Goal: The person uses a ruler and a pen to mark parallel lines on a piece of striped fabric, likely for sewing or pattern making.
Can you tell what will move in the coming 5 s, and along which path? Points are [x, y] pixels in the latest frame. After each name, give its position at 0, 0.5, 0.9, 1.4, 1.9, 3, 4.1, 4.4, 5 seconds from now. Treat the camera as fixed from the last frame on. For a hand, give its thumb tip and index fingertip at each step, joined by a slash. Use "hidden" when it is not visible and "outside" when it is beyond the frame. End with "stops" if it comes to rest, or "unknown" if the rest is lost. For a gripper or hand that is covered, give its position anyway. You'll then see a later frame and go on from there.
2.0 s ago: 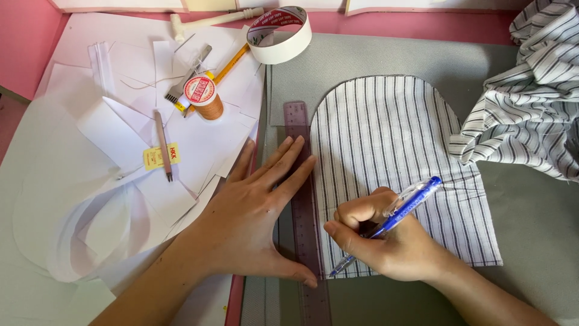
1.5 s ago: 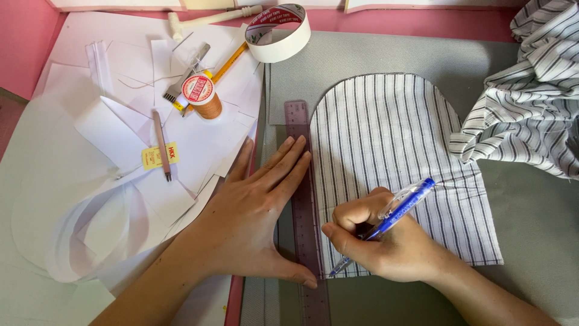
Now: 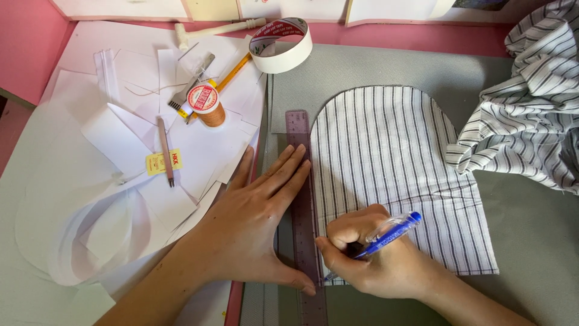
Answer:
blue ballpoint pen: [375, 245] [397, 199] [386, 247] [374, 251] [371, 252] [336, 157] [370, 126] [362, 148] [360, 169]
translucent purple ruler: [305, 218] [305, 220] [304, 220] [304, 220] [304, 221] [303, 236] stops
right hand: [314, 240]/[363, 254] [353, 190]/[375, 216] [306, 258]/[355, 267] [301, 256]/[353, 271] [300, 254]/[351, 272] [300, 180]/[319, 206] [309, 114]/[325, 129] [317, 124]/[328, 148] [314, 145]/[329, 166]

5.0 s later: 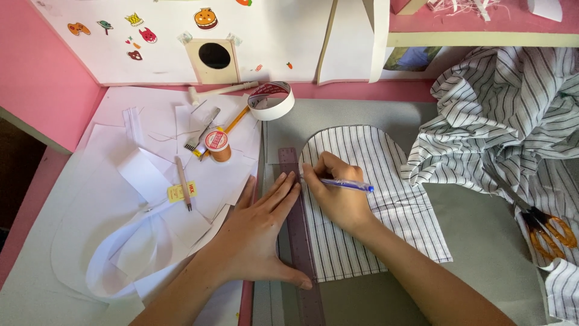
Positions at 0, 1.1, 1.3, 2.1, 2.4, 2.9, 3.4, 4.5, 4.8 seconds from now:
blue ballpoint pen: [338, 183] [336, 204] [351, 219] [339, 212] [342, 203] [361, 183] [349, 182] [329, 205] [343, 231]
right hand: [303, 168]/[316, 182] [315, 187]/[303, 167] [325, 194]/[306, 178] [312, 201]/[302, 167] [312, 196]/[302, 165] [330, 163]/[330, 166] [322, 166]/[314, 172] [312, 192]/[310, 189] [318, 214]/[317, 214]

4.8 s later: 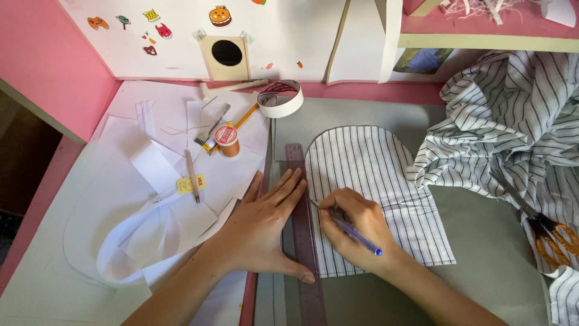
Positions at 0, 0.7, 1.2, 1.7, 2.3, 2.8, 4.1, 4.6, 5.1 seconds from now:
blue ballpoint pen: [346, 227] [342, 191] [343, 186] [339, 190] [334, 194] [332, 197] outside [429, 274] [446, 266]
translucent purple ruler: [303, 233] [307, 233] [307, 231] [310, 231] [311, 236] [311, 237] [316, 266] [312, 272] [377, 299]
left hand: [313, 285]/[304, 180] [314, 285]/[305, 178] [313, 286]/[303, 179] [313, 285]/[305, 178] [314, 285]/[306, 178] [314, 285]/[306, 179] [311, 285]/[304, 180] [297, 273]/[297, 179] [305, 203]/[305, 175]
right hand: [322, 211]/[321, 210] [318, 182]/[317, 181] [320, 177]/[319, 175] [318, 179]/[318, 175] [313, 180]/[315, 179] [312, 182]/[315, 182] [337, 302]/[341, 307] [402, 251]/[400, 231] [415, 251]/[422, 229]

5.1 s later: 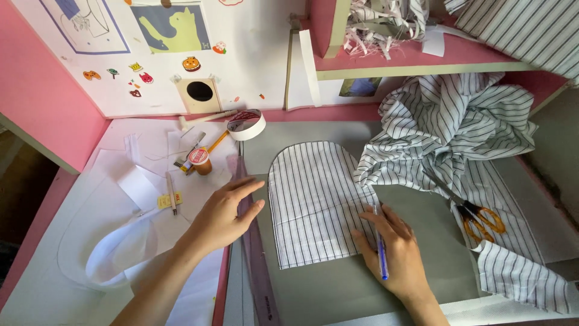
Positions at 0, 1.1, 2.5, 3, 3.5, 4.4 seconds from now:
blue ballpoint pen: [381, 245] [418, 238] [407, 252] [397, 219] [412, 212] [346, 171]
translucent purple ruler: [253, 237] [253, 237] [283, 260] [319, 256] [315, 251] [313, 218]
striped fabric piece with rounded end: [319, 205] [317, 223] [321, 243] [339, 247] [360, 232] [364, 226]
left hand: [263, 202]/[263, 181] [300, 278]/[307, 265] [288, 222]/[285, 218] [299, 237]/[297, 232] [299, 218]/[275, 170] [314, 238]/[295, 170]
right hand: [357, 236]/[361, 216] [393, 219]/[395, 204] [386, 240]/[387, 227] [375, 219]/[395, 207] [392, 205]/[404, 191] [323, 158]/[317, 166]

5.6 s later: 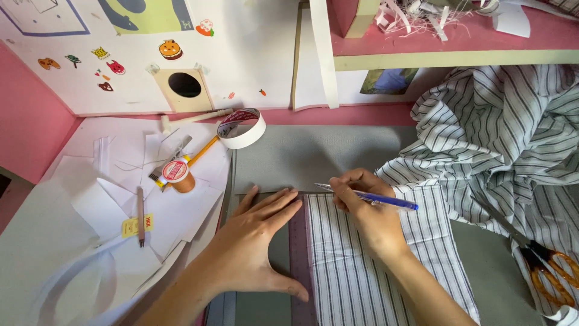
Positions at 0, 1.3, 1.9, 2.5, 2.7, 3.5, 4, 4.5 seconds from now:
blue ballpoint pen: [366, 196] [369, 176] [361, 188] [352, 190] stops
right hand: [334, 183]/[339, 189] [346, 172]/[336, 184] [330, 184]/[325, 189] [324, 189]/[323, 198] stops

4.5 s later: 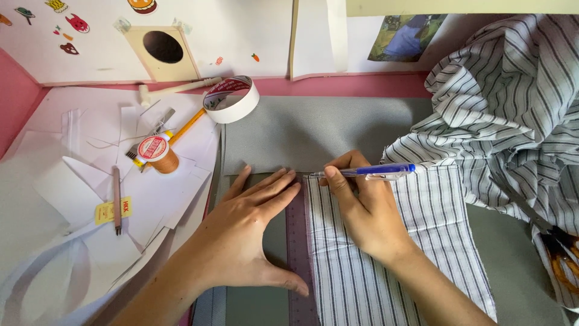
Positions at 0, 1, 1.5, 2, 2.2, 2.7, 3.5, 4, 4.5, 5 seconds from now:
blue ballpoint pen: [362, 171] [357, 179] [352, 202] outside outside [566, 297] [373, 299] [367, 296] [363, 294] [360, 294]
translucent purple ruler: [299, 251] [301, 251] [303, 261] [303, 275] [302, 285] [302, 290] [304, 302] stops
right hand: [330, 170]/[327, 179] [324, 174]/[324, 177] [328, 187]/[321, 168] outside/[540, 301] [569, 301]/[534, 311] [518, 302]/[505, 319] [340, 316]/outside [333, 314]/outside [332, 311]/[334, 324] [328, 313]/[331, 325]

